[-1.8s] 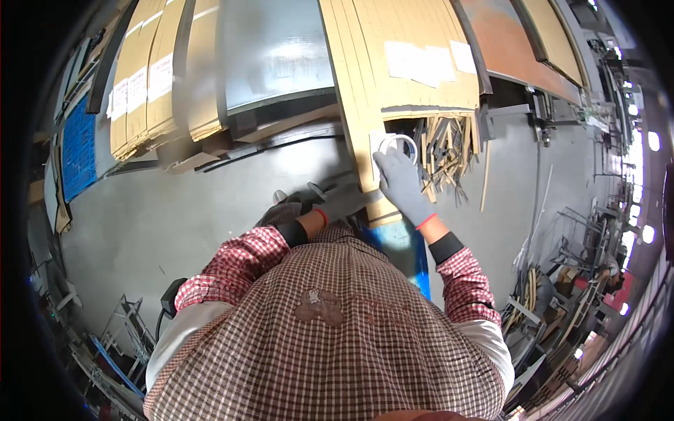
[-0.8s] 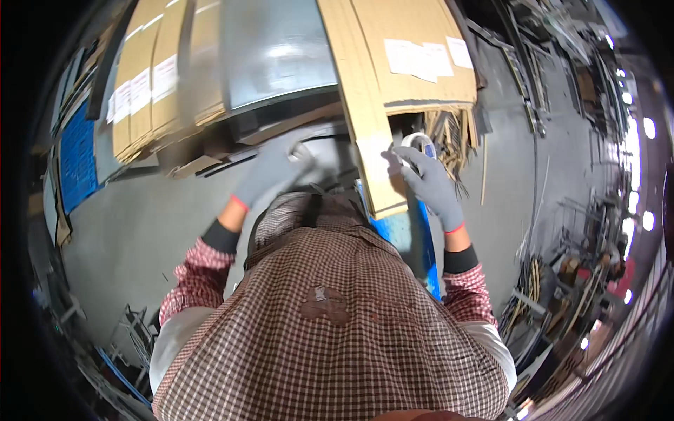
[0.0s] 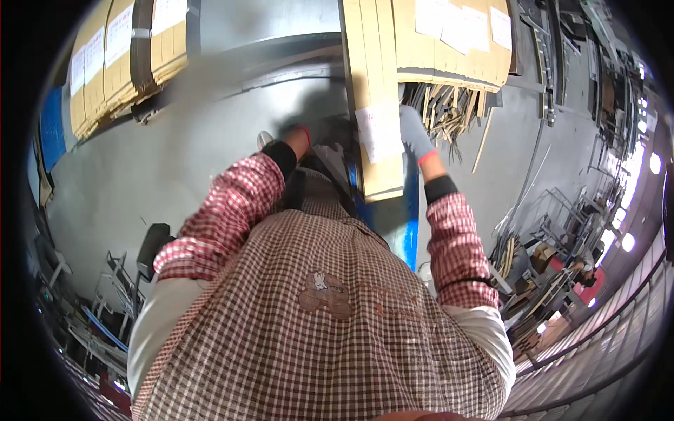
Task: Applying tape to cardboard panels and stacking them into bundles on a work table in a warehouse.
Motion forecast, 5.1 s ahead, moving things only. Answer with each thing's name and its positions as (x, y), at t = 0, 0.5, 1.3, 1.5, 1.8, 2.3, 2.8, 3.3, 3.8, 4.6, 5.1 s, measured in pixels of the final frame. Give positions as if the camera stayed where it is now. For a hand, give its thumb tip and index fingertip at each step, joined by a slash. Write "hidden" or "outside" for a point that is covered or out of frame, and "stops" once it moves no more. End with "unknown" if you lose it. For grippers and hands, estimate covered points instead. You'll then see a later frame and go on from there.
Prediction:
white tape roll: (407, 163) (418, 159) (431, 127) (412, 143) (369, 170) (395, 158) (416, 150) (431, 133) (380, 171) (344, 131) (415, 151)
labelled bundle of cardboard strips: (372, 74) (372, 74) (382, 48) (380, 71) (378, 91) (378, 97) (378, 97) (387, 103) (379, 100) (385, 114) (387, 114)
left hand: (354, 136)/(354, 134) (396, 159)/(402, 151) (401, 115)/(393, 109) (381, 146)/(369, 119) (370, 183)/(381, 135) (351, 139)/(350, 142) (407, 145)/(402, 137) (408, 146)/(409, 129) (372, 169)/(368, 119) (347, 134)/(346, 124) (400, 149)/(400, 140)
right hand: (383, 117)/(381, 111) (367, 147)/(407, 125) (434, 123)/(437, 121) (409, 144)/(408, 139) (376, 197)/(353, 177) (393, 112)/(391, 103) (406, 152)/(420, 133) (428, 129)/(431, 129) (399, 178)/(387, 163) (371, 142)/(415, 109) (413, 152)/(430, 130)

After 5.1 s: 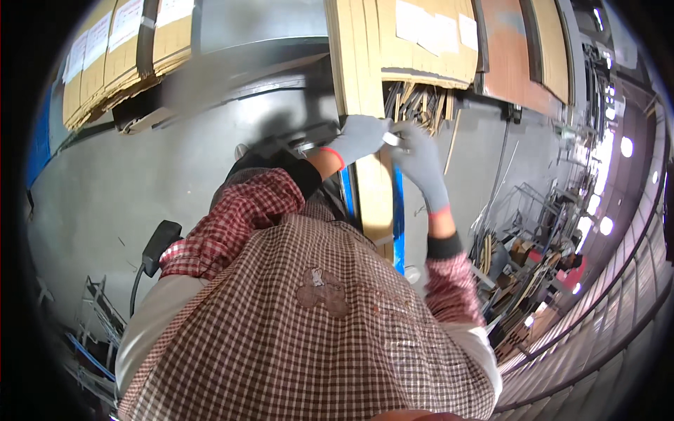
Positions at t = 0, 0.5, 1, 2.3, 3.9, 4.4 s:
white tape roll: (393, 139) (399, 110) (395, 149) (405, 116) (390, 196) hidden
labelled bundle of cardboard strips: (363, 111) (364, 111) (374, 175) (380, 191) (350, 89) hidden
left hand: (379, 141)/(377, 133) (368, 92)/(355, 75) (367, 153)/(341, 115) (395, 121)/(391, 114) outside (158, 115)/(168, 103)
right hand: (392, 137)/(405, 117) (396, 108)/(395, 104) (398, 158)/(398, 152) (380, 133)/(399, 111) (381, 209)/(376, 183) outside

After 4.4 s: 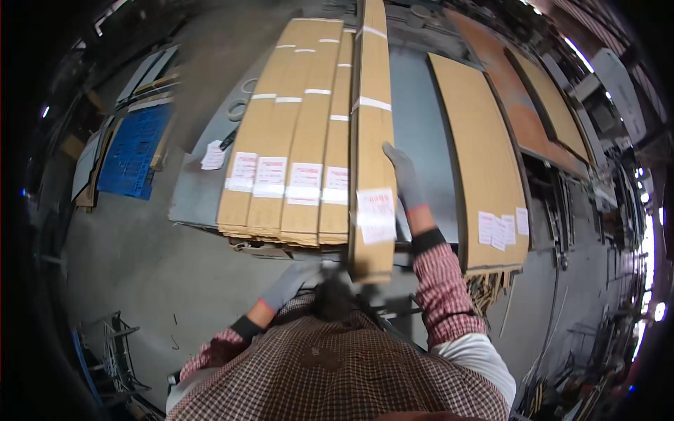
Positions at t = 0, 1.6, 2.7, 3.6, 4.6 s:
white tape roll: hidden (508, 230) (493, 284) (477, 323) (487, 305)
labelled bundle of cardboard strips: (372, 132) (357, 171) stops
labelled bundle of cardboard strips: (469, 147) (471, 197) (468, 242) (471, 261) (471, 261)
left hand: (320, 276)/(325, 268) (460, 245)/(457, 241) (465, 312)/(463, 308) (454, 324)/(459, 310) (477, 308)/(479, 302)
right hand: (386, 151)/(377, 156) (496, 240)/(496, 237) (482, 287)/(490, 283) (489, 322)/(483, 313) (499, 312)/(505, 299)

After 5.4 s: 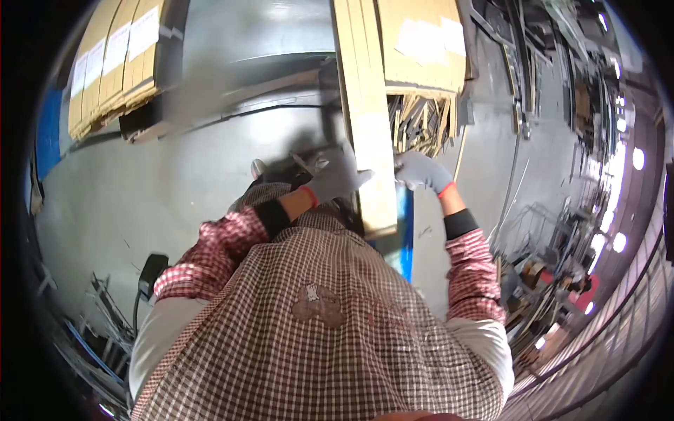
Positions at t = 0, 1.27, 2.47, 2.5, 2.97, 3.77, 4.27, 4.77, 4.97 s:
white tape roll: (401, 166) (394, 135) (360, 168) (359, 169) (373, 153) (390, 134) hidden hidden hidden
labelled bundle of cardboard strips: (366, 100) (357, 73) (371, 101) (371, 100) (372, 127) (368, 100) (365, 90) (363, 97) (377, 163)
left hand: (360, 162)/(345, 134) (365, 148)/(368, 143) (354, 168)/(351, 133) (353, 170)/(351, 135) (346, 153)/(344, 146) (386, 143)/(386, 133) (379, 121)/(374, 120) (367, 106)/(332, 89) (385, 178)/(362, 144)
right hand: (401, 173)/(397, 169) (365, 156)/(375, 137) (366, 187)/(345, 165) (363, 188)/(341, 165) (377, 129)/(376, 120) (388, 143)/(390, 134) (392, 121)/(393, 119) (385, 115)/(386, 116) (405, 166)/(400, 163)

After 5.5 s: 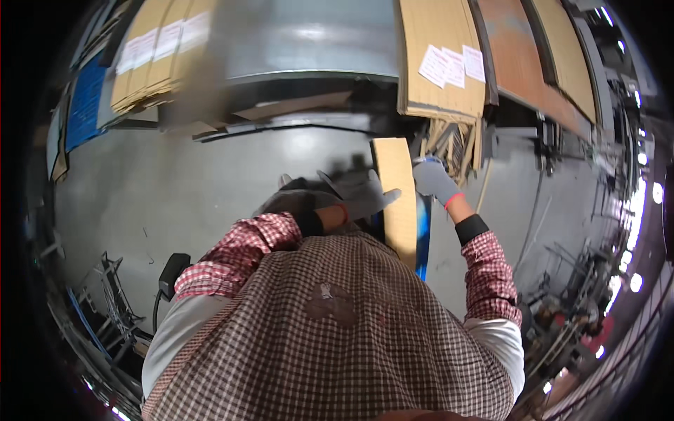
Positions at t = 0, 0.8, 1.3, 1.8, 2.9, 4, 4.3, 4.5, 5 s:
white tape roll: (429, 165) (393, 179) (374, 187) (428, 175) (404, 237) (303, 20) (498, 116) (506, 108) (489, 126)
labelled bundle of cardboard strips: (399, 205) (404, 211) (407, 212) (414, 219) (356, 64) outside stops
labelled bundle of cardboard strips: (424, 51) (424, 51) (424, 51) (424, 51) (424, 51) (424, 51) (424, 51) (464, 23) (436, 38)
left hand: (392, 191)/(383, 177) (374, 173)/(377, 163) (375, 177)/(377, 172) (422, 185)/(423, 173) outside (279, 134)/(282, 130) (370, 114)/(372, 113) (410, 87)/(412, 95) (402, 68)/(401, 88)
right hand: (419, 181)/(420, 179) (408, 165)/(406, 163) (390, 184)/(422, 154) (437, 182)/(441, 166) (392, 252)/(400, 217) (294, 26)/(293, 23) (492, 105)/(490, 105) (507, 103)/(502, 103) (489, 120)/(484, 116)

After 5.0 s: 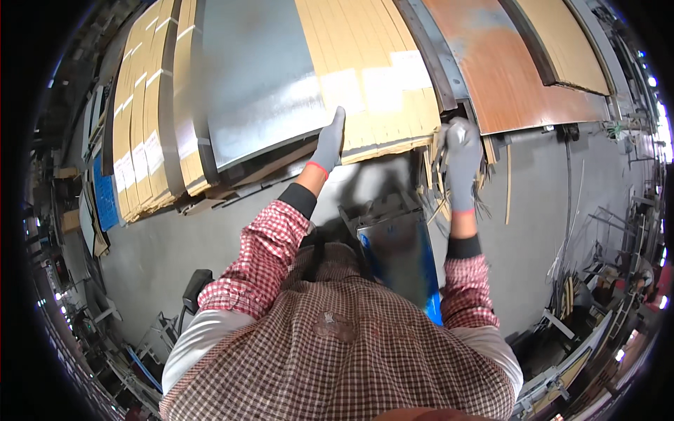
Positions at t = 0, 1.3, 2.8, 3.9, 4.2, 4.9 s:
white tape roll: (455, 135) (413, 222) (398, 198) (425, 186) (427, 226) hidden
labelled bundle of cardboard strips: (337, 68) (360, 129) (355, 139) (354, 112) (367, 147) (384, 180)
left hand: (339, 107)/(354, 123) (369, 214)/(359, 202) (395, 214)/(395, 202) (373, 173)/(351, 156) (380, 248)/(369, 211) (371, 222)/(370, 218)
right hand: (451, 127)/(446, 124) (413, 243)/(404, 222) (398, 217)/(401, 204) (419, 190)/(422, 186) (426, 243)/(424, 239) (396, 194)/(393, 192)

